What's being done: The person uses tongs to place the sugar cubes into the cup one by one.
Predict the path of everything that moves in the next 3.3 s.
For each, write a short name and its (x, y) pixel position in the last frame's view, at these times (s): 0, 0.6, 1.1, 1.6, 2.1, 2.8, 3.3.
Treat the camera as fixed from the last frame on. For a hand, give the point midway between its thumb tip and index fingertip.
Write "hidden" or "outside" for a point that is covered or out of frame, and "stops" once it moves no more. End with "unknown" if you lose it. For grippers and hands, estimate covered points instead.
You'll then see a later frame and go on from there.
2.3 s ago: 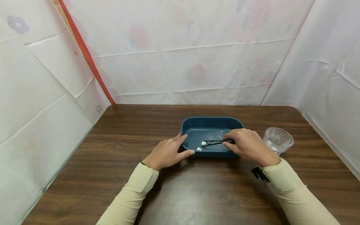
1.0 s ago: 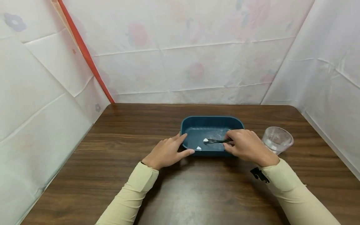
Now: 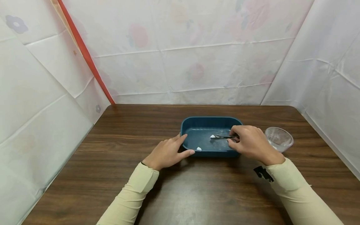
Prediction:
dark metal tongs: (225, 137) (231, 133) (239, 130) (248, 128) (254, 127) (265, 124) (274, 123)
white sugar cube: (213, 136) (218, 131) (225, 128) (234, 127) (240, 126) (248, 124) (256, 122)
right hand: (225, 139) (233, 135) (241, 132) (252, 129) (260, 128) (269, 127) (278, 126)

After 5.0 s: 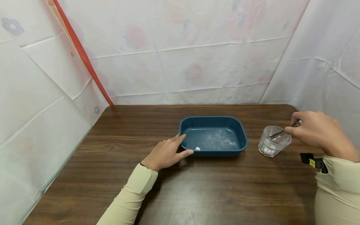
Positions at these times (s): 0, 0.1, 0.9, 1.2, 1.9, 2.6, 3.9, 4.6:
dark metal tongs: (283, 131) (283, 131) (282, 132) (281, 132) (282, 129) (283, 124) (252, 126) (235, 134)
right hand: (284, 129) (284, 130) (282, 130) (282, 130) (284, 126) (286, 123) (255, 127) (236, 136)

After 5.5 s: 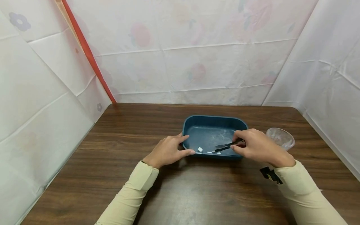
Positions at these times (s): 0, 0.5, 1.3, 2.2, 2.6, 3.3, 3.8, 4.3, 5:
dark metal tongs: (228, 146) (228, 145) (232, 148) (233, 148) (234, 146) (235, 142) (237, 141) (242, 138) (246, 135)
white sugar cube: (219, 153) (219, 153) (219, 153) (221, 153) (223, 150) (224, 145) (225, 143) (229, 139) (233, 137)
right hand: (228, 148) (229, 146) (235, 148) (234, 148) (234, 146) (236, 142) (239, 140) (243, 138) (250, 135)

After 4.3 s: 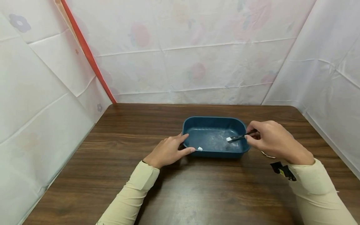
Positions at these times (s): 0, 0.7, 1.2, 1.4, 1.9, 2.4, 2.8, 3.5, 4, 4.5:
dark metal tongs: (241, 137) (246, 134) (252, 133) (253, 132) (260, 129) (267, 127) (273, 126) (279, 126) (283, 125) (285, 125)
white sugar cube: (228, 139) (233, 137) (238, 134) (239, 134) (245, 130) (251, 128) (256, 127) (262, 127) (266, 126) (270, 128)
right hand: (243, 137) (250, 134) (254, 133) (255, 132) (263, 129) (271, 127) (277, 125) (282, 125) (288, 124) (290, 124)

